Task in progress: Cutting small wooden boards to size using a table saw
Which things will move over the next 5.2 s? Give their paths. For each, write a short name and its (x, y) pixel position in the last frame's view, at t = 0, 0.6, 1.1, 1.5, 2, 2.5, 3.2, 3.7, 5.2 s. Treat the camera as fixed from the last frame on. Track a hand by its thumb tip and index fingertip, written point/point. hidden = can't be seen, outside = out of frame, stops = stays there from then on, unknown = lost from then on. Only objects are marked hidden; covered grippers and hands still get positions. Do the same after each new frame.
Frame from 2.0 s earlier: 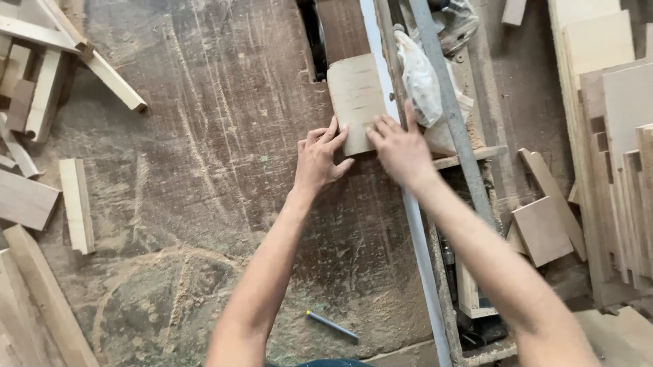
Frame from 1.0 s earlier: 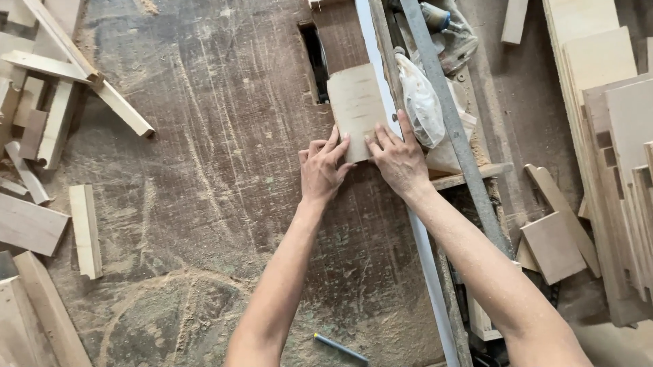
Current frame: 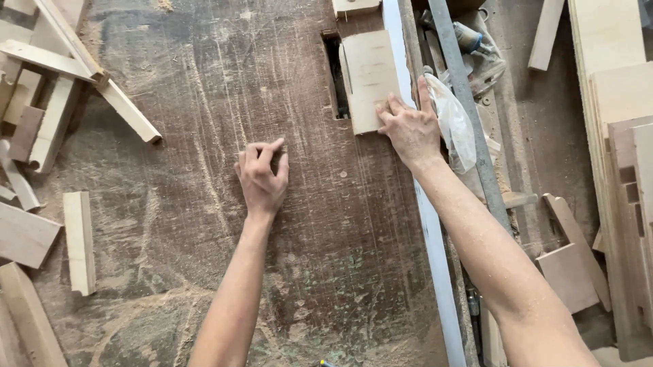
small pale board with dark streaks: (371, 82) (368, 58) (367, 57) (369, 53) (363, 38) (361, 20) outside stops
small pale board with a knot: (357, 6) (357, 6) outside outside outside outside hidden hidden hidden
thin plywood strip: hidden hidden hidden hidden (340, 52) (325, 49) (135, 44) stops
small tan plywood board: hidden hidden hidden hidden hidden hidden hidden outside (196, 308)
left hand: (285, 156)/(283, 143) (299, 76)/(299, 72) (339, 15)/(331, 25) (339, 10)/(329, 18) outside/(327, 4) outside (82, 61)/(82, 45) outside (189, 321)/(164, 301)
right hand: (381, 131)/(379, 109) (377, 107)/(376, 85) (375, 107)/(374, 83) (375, 103)/(373, 78) (369, 88)/(370, 66) (367, 68)/(366, 47) outside unknown

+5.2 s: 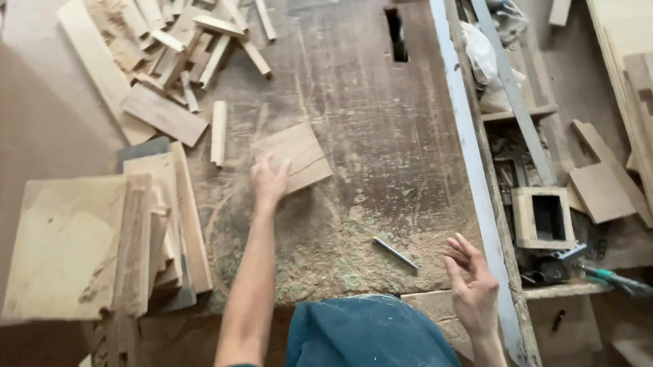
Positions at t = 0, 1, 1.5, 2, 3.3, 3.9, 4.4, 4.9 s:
small tan plywood board: (293, 159) (367, 119) (364, 175) outside hidden hidden hidden hidden
yellowish plywood board with a corner notch: (66, 245) (66, 245) (66, 245) (66, 245) (36, 285) (202, 242) (267, 257) (415, 190)
left hand: (290, 162)/(272, 156) (346, 132)/(324, 116) (345, 190)/(314, 179) outside (84, 288)/(32, 293) (57, 329)/(41, 321) (312, 288)/(286, 274) (357, 175)/(345, 177)
right hand: (445, 257)/(455, 231) (403, 152)/(407, 125) (415, 206)/(422, 175) (326, 303)/(313, 280) (86, 258)/(120, 200) (227, 251)/(236, 229) (290, 264)/(301, 250) (455, 213)/(466, 196)

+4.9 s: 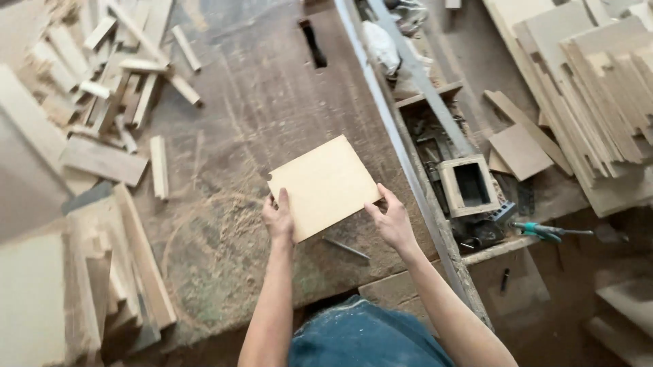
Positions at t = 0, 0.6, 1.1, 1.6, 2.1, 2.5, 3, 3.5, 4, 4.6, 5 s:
yellowish plywood board with a corner notch: (324, 188) (348, 137) (336, 112) (322, 72) (315, 55) (310, 38) (300, 23) (273, 29) (313, 112) (353, 103) (341, 74)
left hand: (283, 184)/(277, 187) (332, 183)/(309, 159) (332, 154)/(306, 137) (315, 111)/(292, 97) (309, 95)/(286, 80) (302, 77)/(279, 61) (297, 59)/(272, 44) (278, 65)/(263, 42) (313, 155)/(303, 124) (354, 145)/(343, 123) (343, 112)/(335, 95)
right hand: (366, 202)/(378, 184) (384, 180)/(383, 163) (372, 140)/(367, 118) (354, 99)/(352, 82) (349, 81)/(346, 63) (344, 62)/(340, 46) (338, 50)/(335, 30) (324, 23)/(327, 10) outside (372, 136)/(366, 114) (360, 107)/(355, 86)

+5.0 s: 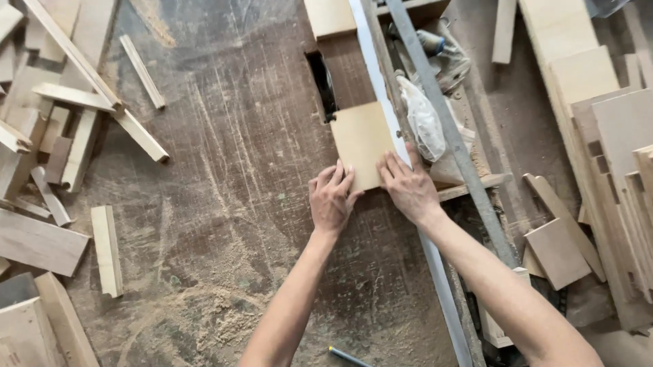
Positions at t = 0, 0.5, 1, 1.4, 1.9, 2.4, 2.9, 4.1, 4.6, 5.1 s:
yellowish plywood board with a corner notch: (363, 146) (354, 123) (348, 97) (341, 78) (342, 67) (338, 63) (333, 34) (325, 14) stops
small yellowish plywood piece: (331, 17) (331, 17) (331, 17) (331, 17) (319, 3) (315, 7) outside hidden hidden hidden
narrow notched plywood strip: hidden hidden hidden hidden hidden (324, 77) (290, 50) (98, 132) stops
left hand: (362, 194)/(353, 171) (354, 171)/(344, 149) (274, 158)/(270, 147) (270, 136)/(266, 129) (310, 40)/(307, 36) (308, 32)/(305, 31) (255, 15)/(250, 14) outside outside outside
right hand: (382, 187)/(380, 164) (375, 163)/(372, 140) (369, 138)/(365, 116) (370, 116)/(358, 91) (372, 99)/(358, 84) (369, 94)/(352, 76) (354, 74)/(345, 53) (387, 241)/(379, 229) outside outside

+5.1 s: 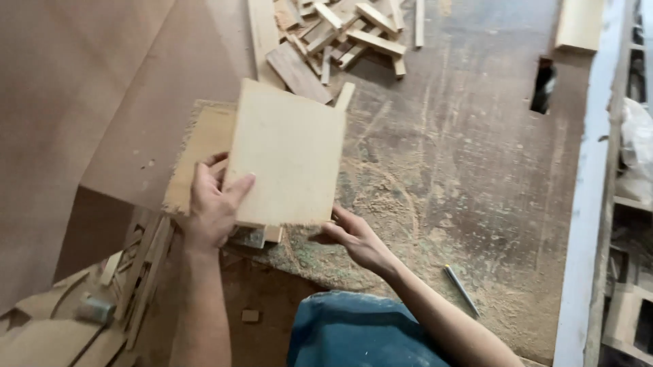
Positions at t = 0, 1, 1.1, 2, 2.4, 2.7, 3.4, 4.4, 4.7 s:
cream plywood board with a chipped corner: (287, 155) (488, 203) (502, 199) (526, 184) (532, 146) (533, 125) (539, 94) (532, 57) (504, 81)
small cream plywood piece: hidden hidden hidden hidden hidden hidden hidden (575, 50) (574, 36)
left hand: (251, 176)/(223, 153) (469, 201)/(444, 192) (486, 192)/(460, 171) (494, 217)/(482, 183) (506, 176)/(491, 145) (504, 155)/(490, 125) (511, 124)/(498, 94) (510, 89)/(516, 60) (487, 111)/(490, 82)
right hand: (318, 221)/(312, 197) (533, 235)/(538, 230) (536, 237)/(545, 237) (549, 231)/(562, 207) (553, 193)/(563, 170) (553, 169)/(565, 151) (555, 137)/(567, 118) (560, 91)/(577, 79) (562, 65)/(580, 54)

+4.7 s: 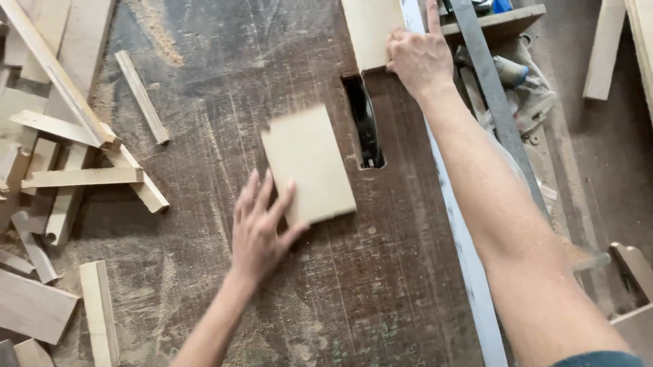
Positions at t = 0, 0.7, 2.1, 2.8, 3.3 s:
cream plywood board with a chipped corner: (308, 165) (443, 303) (411, 175) (391, 127) (384, 109)
small cream plywood piece: (373, 33) (390, 60) (390, 60) (390, 60) (370, 42)
left hand: (309, 224)/(288, 182) (416, 341)/(413, 301) (385, 226)/(342, 161) (325, 192)/(293, 158) (344, 72)/(341, 67)
right hand: (382, 70)/(396, 47) (458, 342)/(449, 313) (420, 211)/(418, 183) (407, 172)/(410, 142) (407, 161)/(405, 127)

